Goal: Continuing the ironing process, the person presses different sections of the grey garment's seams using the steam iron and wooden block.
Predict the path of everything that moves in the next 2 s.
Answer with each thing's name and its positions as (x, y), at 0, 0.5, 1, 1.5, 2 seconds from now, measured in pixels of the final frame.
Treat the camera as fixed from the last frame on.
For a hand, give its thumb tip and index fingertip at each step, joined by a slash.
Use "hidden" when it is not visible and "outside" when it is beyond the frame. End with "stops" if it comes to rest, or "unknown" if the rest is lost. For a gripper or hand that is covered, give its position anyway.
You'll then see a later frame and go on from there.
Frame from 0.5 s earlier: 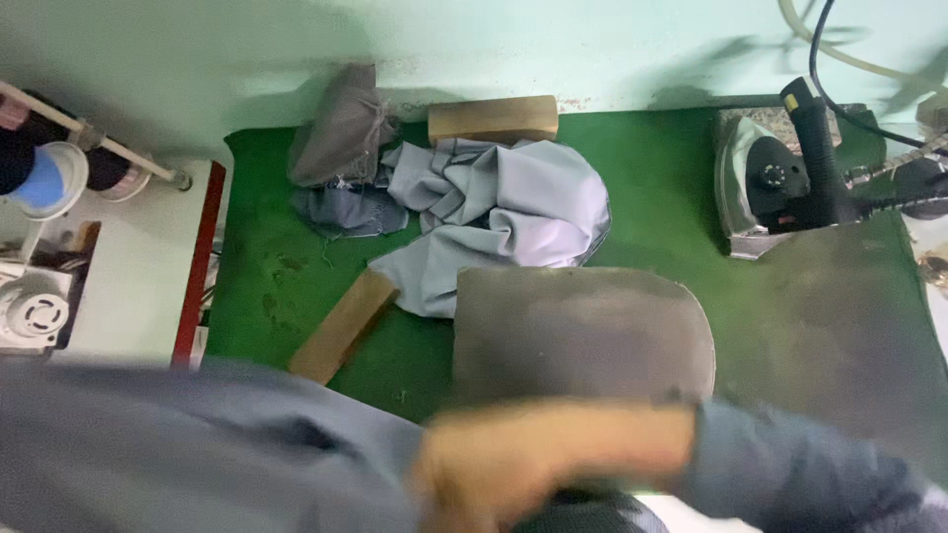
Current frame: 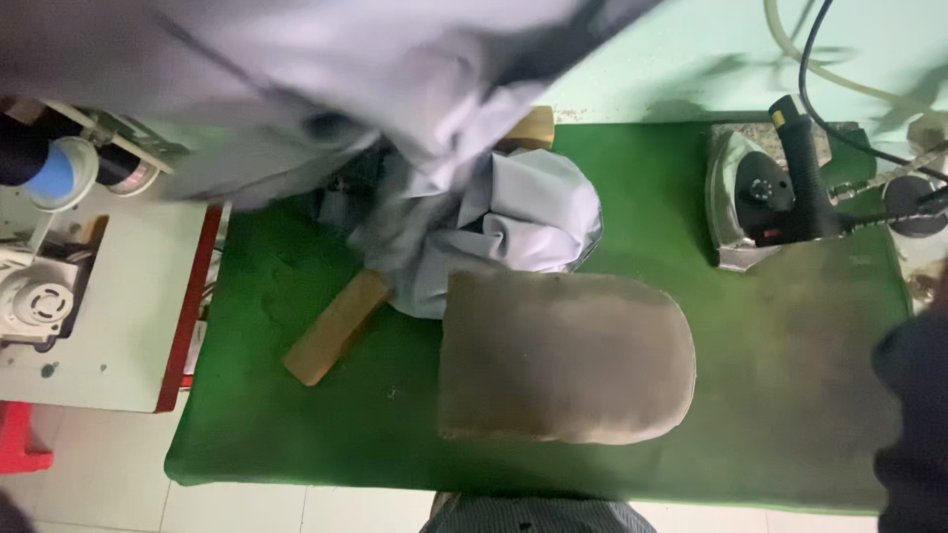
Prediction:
grey garment with dark seams: (370, 89) (500, 197) (510, 233) (521, 245) (525, 237)
left hand: (237, 200)/(260, 161) (411, 227)/(408, 216) (439, 343)/(445, 322) (448, 364)/(445, 333) (516, 411)/(500, 342)
right hand: (731, 45)/(701, 28) (730, 229)/(709, 225) (716, 343)/(689, 320) (691, 387)/(691, 364) (616, 385)/(623, 319)

